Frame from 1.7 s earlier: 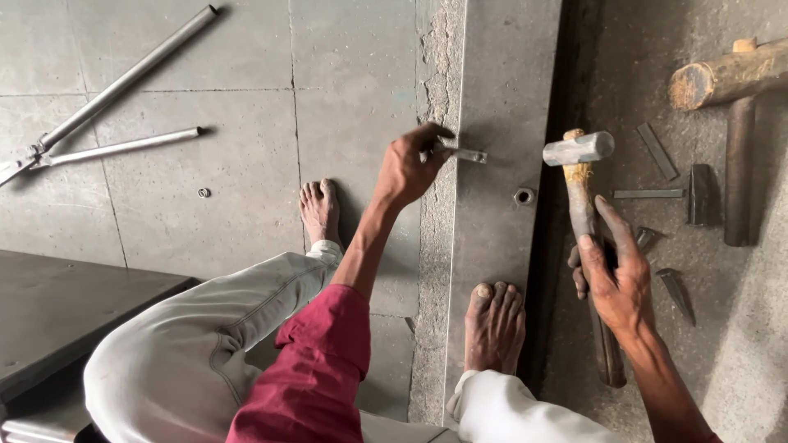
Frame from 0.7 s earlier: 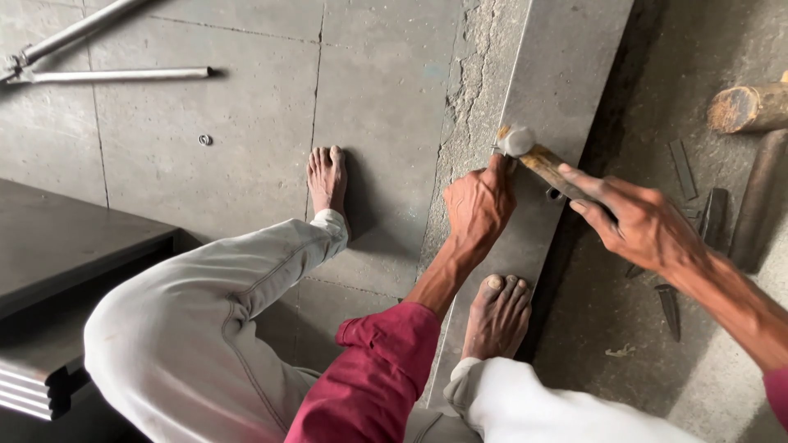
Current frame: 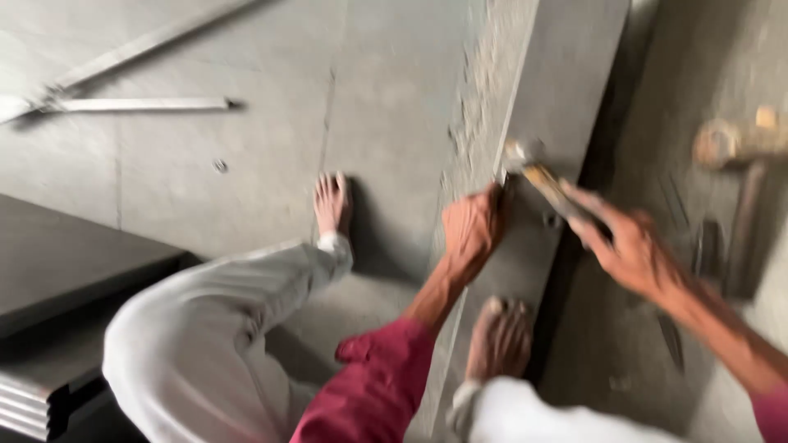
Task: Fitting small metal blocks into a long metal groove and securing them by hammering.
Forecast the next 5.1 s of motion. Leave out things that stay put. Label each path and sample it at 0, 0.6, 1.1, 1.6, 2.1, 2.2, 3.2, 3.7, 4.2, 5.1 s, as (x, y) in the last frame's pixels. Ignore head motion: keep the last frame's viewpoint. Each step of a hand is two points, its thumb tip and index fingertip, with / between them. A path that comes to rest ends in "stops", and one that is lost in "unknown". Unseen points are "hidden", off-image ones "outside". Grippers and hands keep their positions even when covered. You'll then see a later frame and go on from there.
small steel hammer with wooden handle: (584, 219) (608, 216) (548, 168) (671, 245) (629, 249) (618, 244) hidden hidden (613, 386) (638, 176)
short metal latch piece: (502, 180) (489, 156) (521, 143) (561, 125) (581, 159) (582, 154) outside (775, 264) (520, 127) (520, 131)
left hand: (502, 186)/(495, 181) (489, 148)/(477, 162) (485, 163)/(498, 158) (551, 128)/(548, 133) (578, 152)/(568, 150) (580, 150)/(569, 148) (735, 292)/(780, 288) (714, 259)/(731, 257) (522, 128)/(520, 125) (507, 130)/(506, 134)
right hand: (578, 222)/(571, 181) (603, 229)/(599, 182) (553, 196)/(517, 157) (674, 256)/(681, 220) (638, 252)/(660, 223) (620, 249)/(637, 219) outside outside/(782, 264) (618, 364)/(658, 374) (610, 189)/(592, 166)

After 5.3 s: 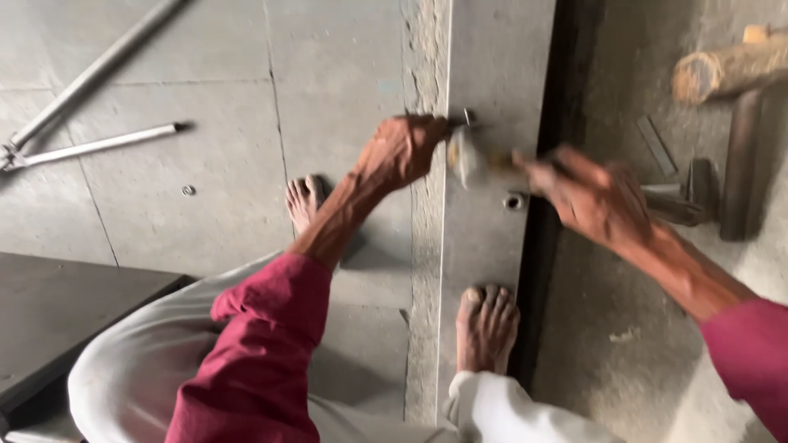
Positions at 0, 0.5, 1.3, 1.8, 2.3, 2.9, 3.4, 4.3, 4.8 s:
small steel hammer with wooden handle: (560, 181) (622, 231) (640, 269) (598, 293) (615, 330) (634, 374) (631, 360) (627, 336) (583, 161)
short metal latch piece: (453, 122) (513, 117) (527, 170) (527, 158) (644, 296) hidden hidden hidden hidden
narrow metal strip: (659, 188) (659, 188) (659, 188) (659, 188) (659, 188) (587, 173) (518, 158) (484, 128) (488, 131)
left hand: (431, 134)/(441, 135) (493, 132)/(491, 133) (514, 161)/(511, 157) (522, 157)/(509, 153) (628, 294)/(640, 282) (527, 211)/(535, 192) (524, 257)/(510, 229) (500, 149)/(437, 107) (499, 136)/(438, 104)
right hand: (542, 182)/(519, 159) (609, 220)/(613, 185) (631, 245)/(638, 210) (596, 278)/(605, 249) (672, 296)/(648, 278) (670, 213)/(669, 195) (517, 157)/(537, 144) (623, 342)/(622, 329) (583, 164)/(594, 153)

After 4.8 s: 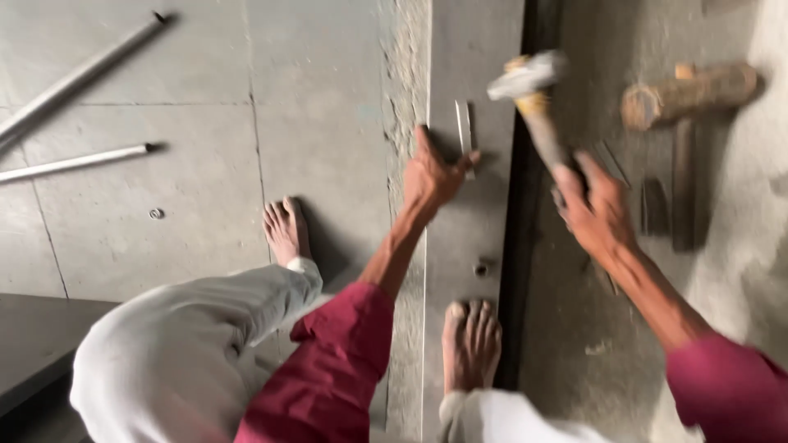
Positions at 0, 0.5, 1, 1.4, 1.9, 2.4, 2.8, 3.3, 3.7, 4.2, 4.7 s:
small steel hammer with wooden handle: (557, 160) (558, 169) (547, 132) (545, 165) (561, 138) (537, 156) (574, 216) (551, 173) (576, 190) (540, 212) (566, 256)
narrow metal strip: (465, 138) (467, 126) (464, 125) (467, 123) (460, 113) (466, 124) (469, 137) (469, 134) (466, 134) (468, 133) (458, 129)
left hand: (476, 141)/(417, 112) (477, 146)/(430, 131) (477, 141)/(423, 111) (477, 153)/(417, 124) (486, 150)/(417, 101) (482, 159)/(421, 126) (472, 97)/(439, 82) (469, 93)/(434, 82) (467, 91)/(430, 73) (469, 101)/(431, 89) (460, 113)/(433, 112)
right hand: (556, 163)/(564, 155) (554, 168)/(560, 154) (545, 147)/(560, 124) (551, 168)/(564, 150) (565, 158)/(580, 135) (537, 161)/(552, 138) (567, 211)/(576, 202) (551, 187)/(561, 189) (574, 213)/(577, 204) (535, 227)/(557, 208) (564, 258)/(568, 245)

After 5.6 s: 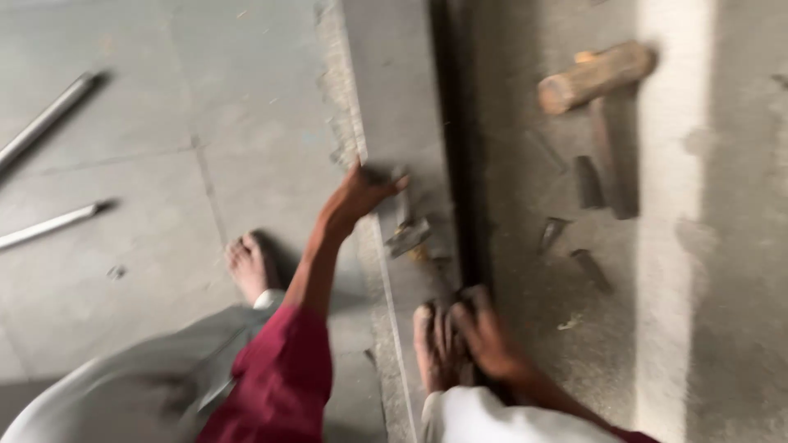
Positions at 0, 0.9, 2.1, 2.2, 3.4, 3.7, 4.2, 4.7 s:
small steel hammer with wooden handle: (449, 302) (440, 299) (460, 154) (459, 165) (464, 137) (461, 185) (481, 155) (471, 201)
narrow metal strip: (547, 150) (382, 115) (398, 143) (393, 141) (400, 137) (404, 121) (403, 137) (406, 136)
left hand: (407, 182)/(380, 171) (343, 118)/(334, 107) (415, 151)/(355, 133) (416, 151)/(360, 139) (391, 111)/(365, 116) (390, 94)/(374, 94) (392, 109)/(369, 106) (391, 105)/(374, 108)
right hand: (460, 305)/(466, 288) (416, 122)/(406, 117) (474, 173)/(465, 141) (477, 183)/(469, 150) (488, 169)/(476, 132) (488, 198)/(481, 168) (493, 187)/(488, 150) (489, 217)/(482, 187)

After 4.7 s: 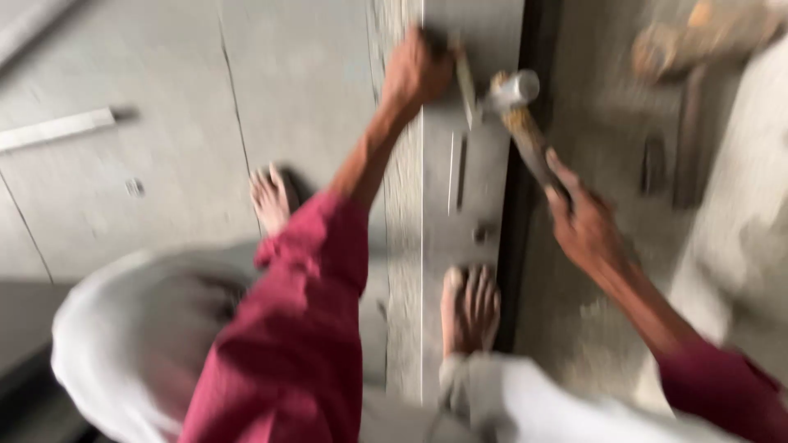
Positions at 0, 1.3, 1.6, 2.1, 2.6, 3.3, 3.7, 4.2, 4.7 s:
small steel hammer with wooden handle: (547, 172) (533, 120) (537, 149) (579, 260) (567, 251) (567, 251) (567, 251) (567, 251) (573, 248)
narrow metal strip: (467, 86) (466, 97) (460, 84) (466, 78) (473, 67) (478, 75) (472, 24) stops
thick dark steel chisel: (653, 165) (653, 165) (653, 165) (653, 165) (679, 162) (322, 9) outside outside (487, 14)
left hand: (458, 46)/(437, 47) (475, 99)/(426, 86) (453, 72)/(434, 73) (455, 134)/(438, 146) (480, 86)/(465, 65) (334, 10)/(353, 15) outside (470, 2)/(473, 3) (496, 36)/(485, 32)
right hand: (559, 194)/(561, 158) (542, 143)/(535, 102) (552, 181)/(547, 141) (587, 258)/(575, 262) (651, 183)/(674, 175) (487, 102)/(494, 73) (487, 72)/(493, 35) (522, 103)/(538, 81) (556, 269)/(582, 259)

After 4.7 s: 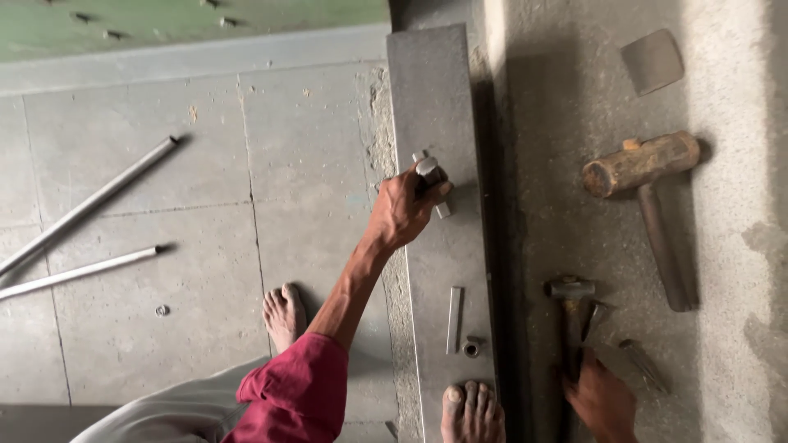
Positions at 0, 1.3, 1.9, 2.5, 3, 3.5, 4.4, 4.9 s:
small steel hammer with wooden handle: (571, 351) (657, 271) (577, 261) (589, 392) (578, 366) hidden hidden (575, 351)
thick dark steel chisel: (430, 176) (434, 184) (415, 191) (386, 168) (429, 183) (435, 196) (432, 182) (411, 197)
left hand: (445, 185)/(438, 181) (448, 192)/(441, 180) (432, 198)/(428, 183) (394, 162)/(396, 148) (444, 184)/(438, 179) (450, 199)/(441, 184) (447, 189)/(439, 174) (432, 194)/(421, 174)
right hand: (558, 375)/(583, 362) (616, 323)/(620, 311) (579, 308)/(597, 286) (582, 425)/(584, 413) (569, 399)/(576, 390) (566, 324)/(585, 310) (670, 295)/(681, 266) (585, 385)/(596, 348)

